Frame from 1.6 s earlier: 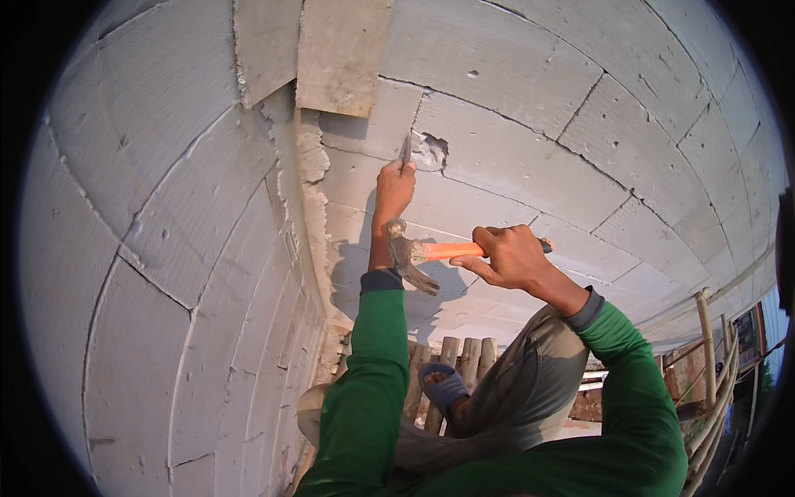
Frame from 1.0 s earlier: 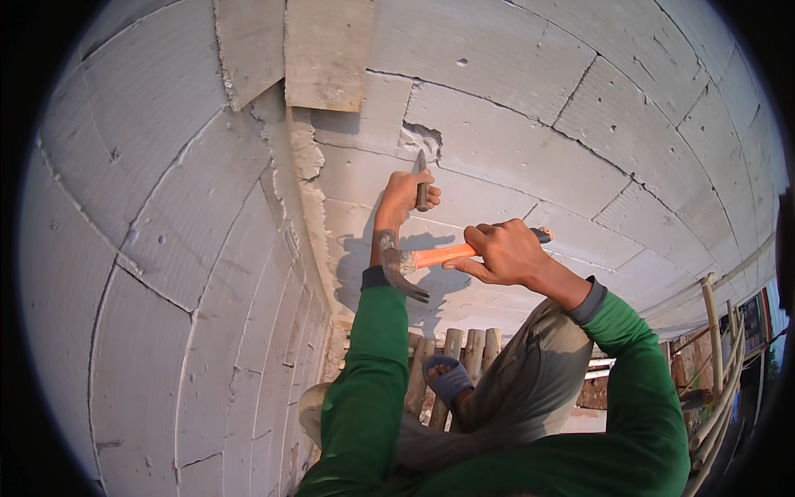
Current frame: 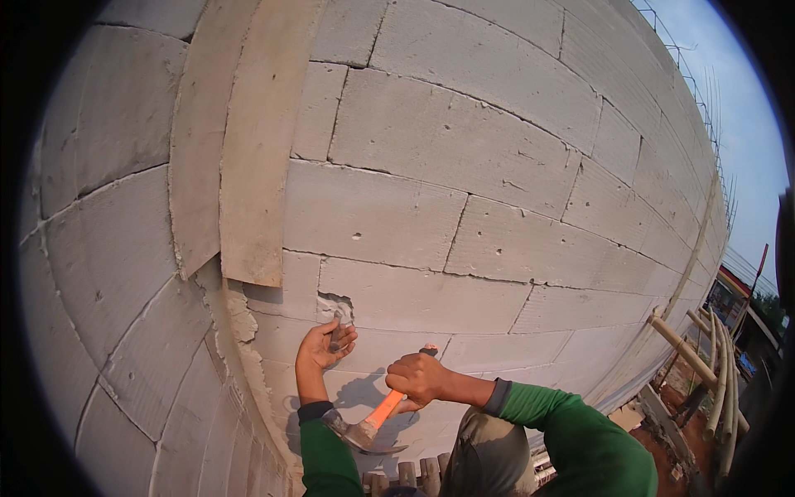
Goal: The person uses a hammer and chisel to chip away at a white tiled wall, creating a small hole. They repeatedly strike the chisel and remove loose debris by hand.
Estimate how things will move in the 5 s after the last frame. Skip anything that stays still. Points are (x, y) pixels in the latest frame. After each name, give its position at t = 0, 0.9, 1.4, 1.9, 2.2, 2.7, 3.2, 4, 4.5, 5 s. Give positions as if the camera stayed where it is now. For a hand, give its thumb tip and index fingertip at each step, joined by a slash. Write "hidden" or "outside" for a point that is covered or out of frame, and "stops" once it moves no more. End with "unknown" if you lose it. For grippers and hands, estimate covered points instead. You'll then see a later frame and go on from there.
claw hammer with orange handle: (386, 408) (384, 347) (381, 371) (395, 382) (381, 384) (387, 400) (395, 390) (391, 355) (385, 386) (387, 379)
steel chisel: (335, 333) (343, 319) (344, 331) (341, 341) (353, 331) (349, 333) (354, 327) (355, 316) (356, 327) (362, 309)
left hand: (334, 319)/(342, 326) (344, 317)/(350, 320) (346, 319)/(351, 326) (342, 343)/(344, 348) (358, 324)/(362, 332) (352, 316)/(356, 321) (355, 312)/(363, 318) (358, 312)/(364, 319) (358, 315)/(366, 323) (368, 313)/(373, 321)
right hand: (385, 409)/(402, 381) (389, 363)/(416, 354) (387, 380)/(414, 369) (403, 390)/(429, 373) (392, 392)/(418, 375) (389, 405)/(410, 380) (397, 398)/(415, 371) (393, 366)/(419, 356) (389, 396)/(415, 378) (392, 389)/(417, 372)

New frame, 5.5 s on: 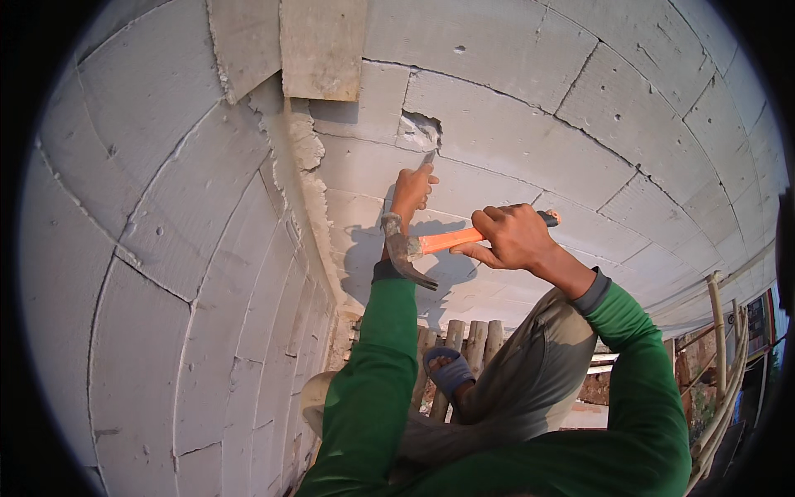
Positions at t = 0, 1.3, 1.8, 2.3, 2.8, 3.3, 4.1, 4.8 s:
claw hammer with orange handle: (447, 240) (470, 174) (454, 162) (441, 157) (431, 156) (460, 138) (441, 156) (455, 156)
steel chisel: (426, 163) (333, 169) (353, 207) (351, 206) (345, 209) (353, 212) (353, 220) (365, 219)
left hand: (431, 170)/(435, 186) (319, 155)/(343, 163) (337, 196)/(360, 202) (340, 195)/(358, 197) (334, 195)/(353, 197) (341, 198)/(361, 200) (343, 206)/(364, 207) (347, 208)/(366, 203)
right hand: (459, 254)/(493, 233) (455, 176)/(450, 178) (455, 171)/(447, 191) (445, 170)/(444, 200) (439, 167)/(438, 194) (461, 157)/(453, 183) (448, 170)/(450, 189) (459, 168)/(457, 187)

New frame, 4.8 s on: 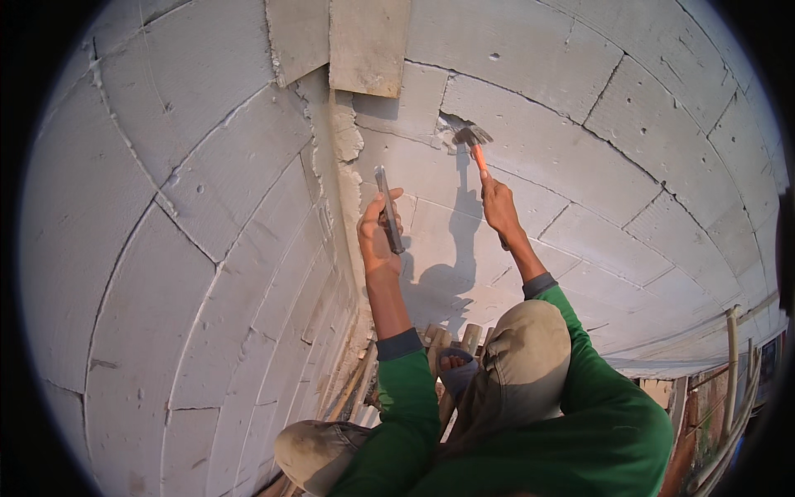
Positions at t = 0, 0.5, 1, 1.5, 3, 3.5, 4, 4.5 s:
claw hammer with orange handle: (479, 160) (475, 162) (459, 152) (462, 148) (479, 320) (474, 333) stops
steel chisel: (389, 210) (381, 214) (380, 216) (385, 216) (326, 252) (352, 264) (394, 255) (402, 320)
left hand: (373, 198)/(392, 196) (368, 199)/(388, 196) (370, 203)/(389, 200) (373, 200)/(392, 196) (316, 242)/(336, 241) (356, 248)/(363, 252) (398, 256)/(399, 267) (406, 325)/(400, 329)
right hand: (482, 172)/(481, 191) (478, 170)/(475, 196) (466, 161)/(468, 182) (471, 160)/(467, 185) (479, 326)/(488, 328) (482, 341)/(483, 330) stops

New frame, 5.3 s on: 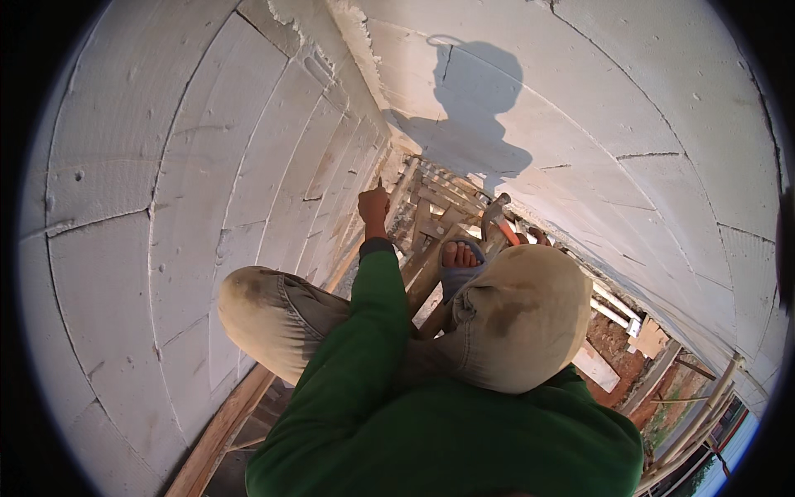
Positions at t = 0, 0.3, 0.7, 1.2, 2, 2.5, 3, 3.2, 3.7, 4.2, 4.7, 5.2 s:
claw hammer with orange handle: (507, 230) (529, 221) (522, 219) (521, 212) (628, 198) (627, 97) (623, 101) (607, 287) (620, 111) (638, 109) (619, 206) (616, 118)
steel chisel: (379, 186) (357, 136) (420, 119) (504, 99) (545, 2) outside outside outside outside outside outside outside
left hand: (383, 185)/(385, 191) (358, 134)/(369, 140) (417, 109)/(426, 113) (512, 87)/(514, 99) outside outside outside outside outside outside outside outside
right hand: (519, 244)/(526, 233) (534, 232)/(540, 223) (530, 233)/(535, 226) (525, 222)/(532, 219) (617, 200)/(622, 200) (621, 138)/(657, 140) (621, 133)/(658, 140) (607, 215)/(655, 197) (617, 151)/(657, 151) (627, 137)/(661, 145) (608, 204)/(654, 194) (620, 138)/(659, 141)

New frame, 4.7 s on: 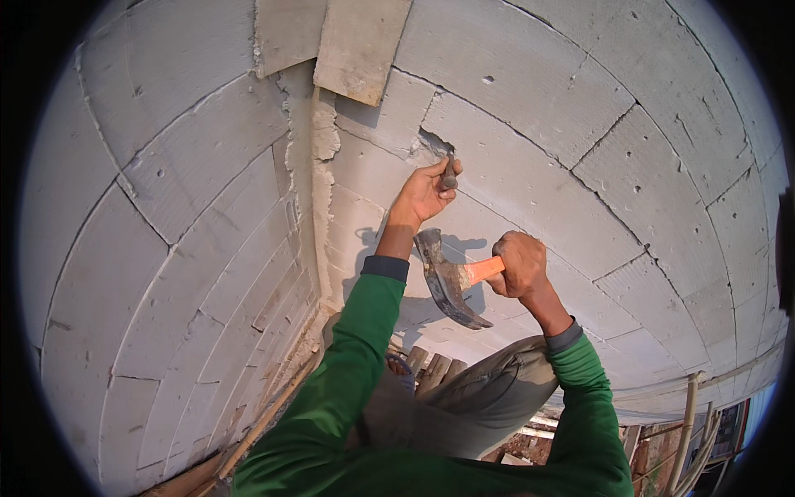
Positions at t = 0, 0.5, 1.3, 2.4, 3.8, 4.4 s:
claw hammer with orange handle: (484, 268) (483, 233) (450, 254) (467, 230) (466, 337) (480, 210)
steel chisel: (448, 173) (448, 174) (434, 195) (441, 180) (435, 178) (447, 169)
left hand: (446, 157)/(454, 160) (454, 155)/(463, 166) (436, 180)/(447, 193) (443, 166)/(451, 176) (437, 163)/(446, 172) (441, 164)/(450, 169)
right hand: (477, 268)/(503, 257) (487, 243)/(512, 237) (462, 260)/(490, 247) (466, 254)/(493, 247) (460, 293)/(490, 272) (476, 234)/(500, 234)

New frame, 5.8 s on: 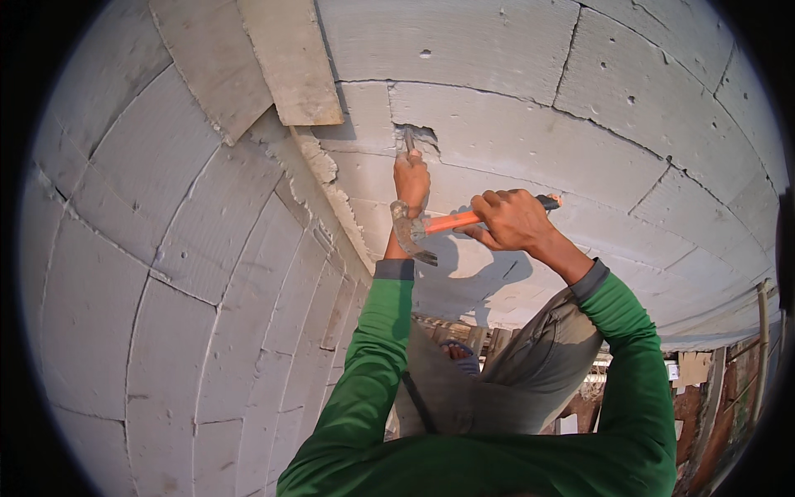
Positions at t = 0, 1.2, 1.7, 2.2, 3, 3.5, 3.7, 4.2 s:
claw hammer with orange handle: (450, 222) (469, 212) (481, 251) (462, 194) (458, 250) (450, 224) (452, 210) (469, 268)
steel chisel: (409, 142) (417, 149) (416, 149) (419, 198) (413, 170) (412, 168) (422, 159) (411, 162)
left hand: (415, 150)/(421, 156) (408, 139)/(415, 138) (408, 141)/(414, 138) (411, 180)/(420, 174) (407, 160)/(415, 157) (405, 158)/(413, 154) (412, 151)/(419, 149) (401, 154)/(413, 151)
right hand: (465, 230)/(488, 212) (471, 225)/(492, 210) (461, 219)/(481, 205) (464, 205)/(491, 201) (460, 248)/(482, 224) (455, 230)/(478, 211) (459, 222)/(483, 208) (460, 247)/(477, 220)

